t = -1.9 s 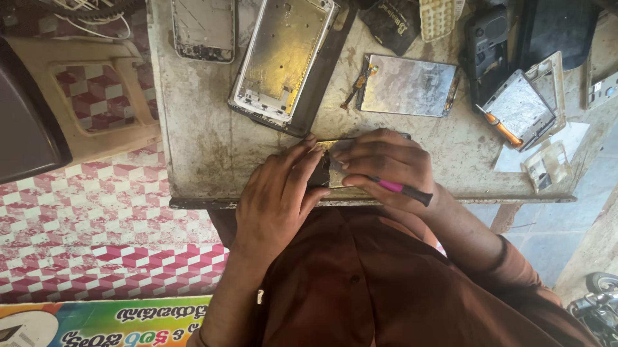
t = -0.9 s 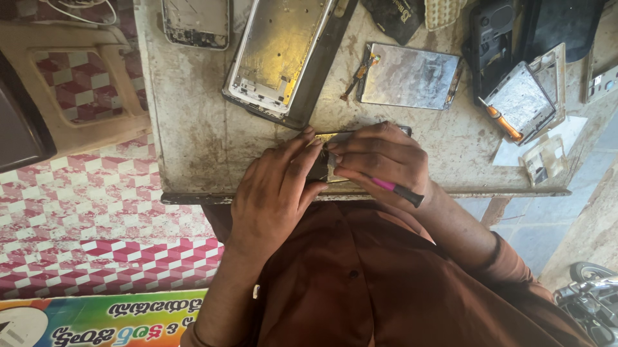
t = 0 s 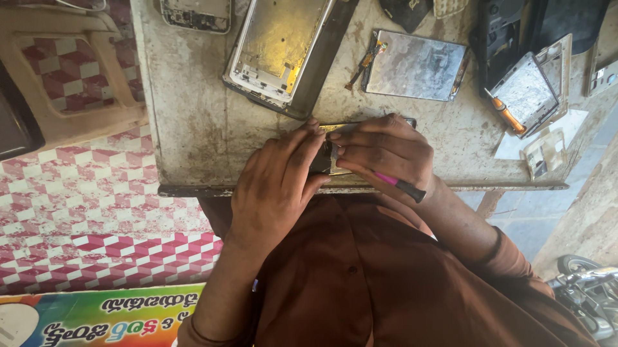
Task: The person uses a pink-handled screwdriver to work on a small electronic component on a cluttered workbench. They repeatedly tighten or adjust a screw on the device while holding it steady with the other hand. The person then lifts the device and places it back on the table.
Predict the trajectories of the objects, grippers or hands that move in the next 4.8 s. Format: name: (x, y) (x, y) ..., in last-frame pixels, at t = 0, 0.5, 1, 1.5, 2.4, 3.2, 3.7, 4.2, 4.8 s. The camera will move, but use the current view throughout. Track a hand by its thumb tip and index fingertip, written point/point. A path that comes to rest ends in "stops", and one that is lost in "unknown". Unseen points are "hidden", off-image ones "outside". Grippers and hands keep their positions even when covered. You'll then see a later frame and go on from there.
right hand: (335, 170)/(340, 152) (332, 166)/(341, 150) (338, 178)/(339, 164) (335, 167)/(342, 152) (337, 175)/(343, 158) (337, 183)/(339, 167) (337, 188)/(336, 170) (336, 173)/(338, 159) (333, 181)/(335, 166)

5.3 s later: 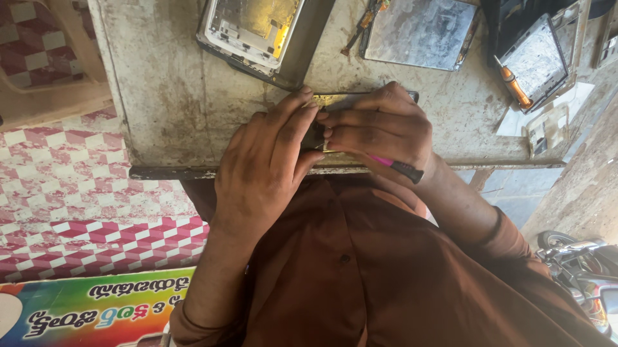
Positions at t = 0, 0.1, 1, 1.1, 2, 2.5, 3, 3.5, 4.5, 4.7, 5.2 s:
pink and black screwdriver: (381, 160) (395, 148) (459, 86) (462, 86) (383, 151) (377, 143) (366, 129) (391, 140) (384, 153) stops
right hand: (329, 154)/(333, 141) (334, 142)/(345, 125) (529, 66)/(434, 71) (544, 63)/(433, 70) (339, 135)/(342, 123) (333, 123)/(337, 114) (329, 123)/(335, 108) (343, 124)/(347, 112) (335, 142)/(338, 132) stops

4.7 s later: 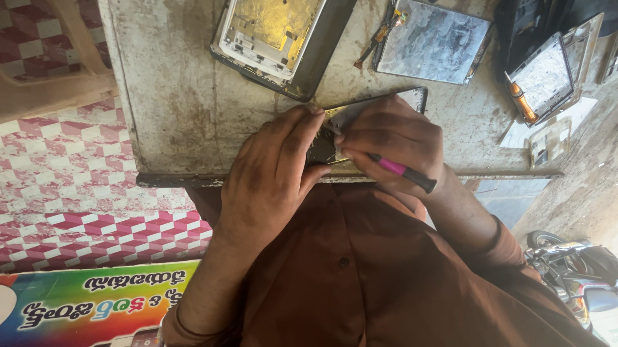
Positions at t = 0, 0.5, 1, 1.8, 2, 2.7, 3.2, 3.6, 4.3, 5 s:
right hand: (339, 150)/(343, 141) (338, 151)/(343, 138) (336, 142)/(344, 131) (333, 155)/(341, 143) (335, 155)/(342, 142) (336, 146)/(343, 134) (333, 157)/(341, 146) (334, 161)/(341, 152) (339, 161)/(346, 153) (340, 160)/(346, 151)

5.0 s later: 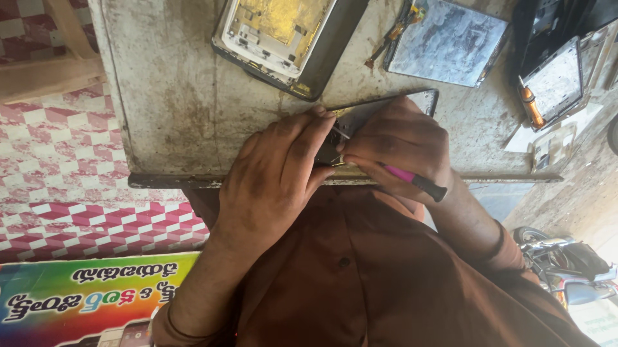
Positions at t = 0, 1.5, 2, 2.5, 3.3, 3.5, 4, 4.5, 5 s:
pink and black screwdriver: (397, 173) (412, 176) (400, 174) (401, 174) (400, 173) (402, 172) (401, 173) (398, 175) (403, 174)
right hand: (343, 162)/(350, 153) (358, 157)/(365, 145) (347, 140)/(357, 144) (345, 139)/(354, 140) (345, 138)/(354, 141) (345, 139)/(353, 142) (346, 138)/(352, 142) (341, 151)/(346, 152) (346, 147)/(349, 149)

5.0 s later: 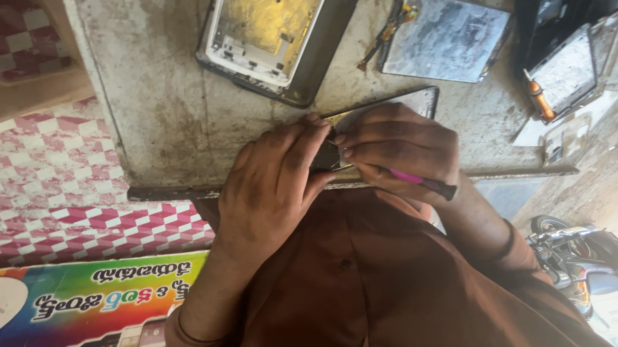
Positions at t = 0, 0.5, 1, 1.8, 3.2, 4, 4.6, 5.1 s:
right hand: (344, 150)/(348, 153) (341, 144)/(348, 146) (343, 156)/(346, 154) (344, 140)/(352, 141) (345, 141)/(351, 143) (342, 140)/(350, 143) (339, 162)/(341, 159) (338, 168)/(343, 161)

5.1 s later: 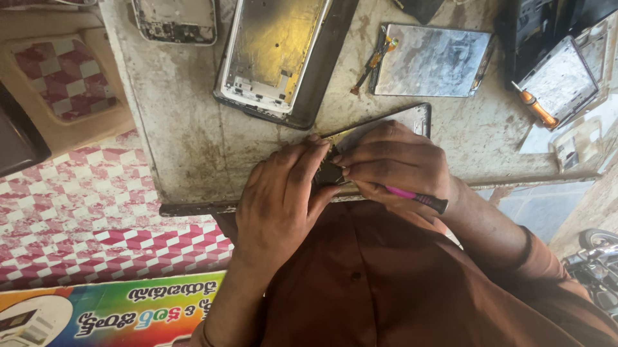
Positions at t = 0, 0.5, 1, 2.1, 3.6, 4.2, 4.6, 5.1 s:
right hand: (344, 182)/(347, 175) (340, 157)/(349, 160) (345, 161)/(351, 160) (345, 167)/(352, 163) (350, 170)/(355, 168) (345, 174)/(348, 173) stops

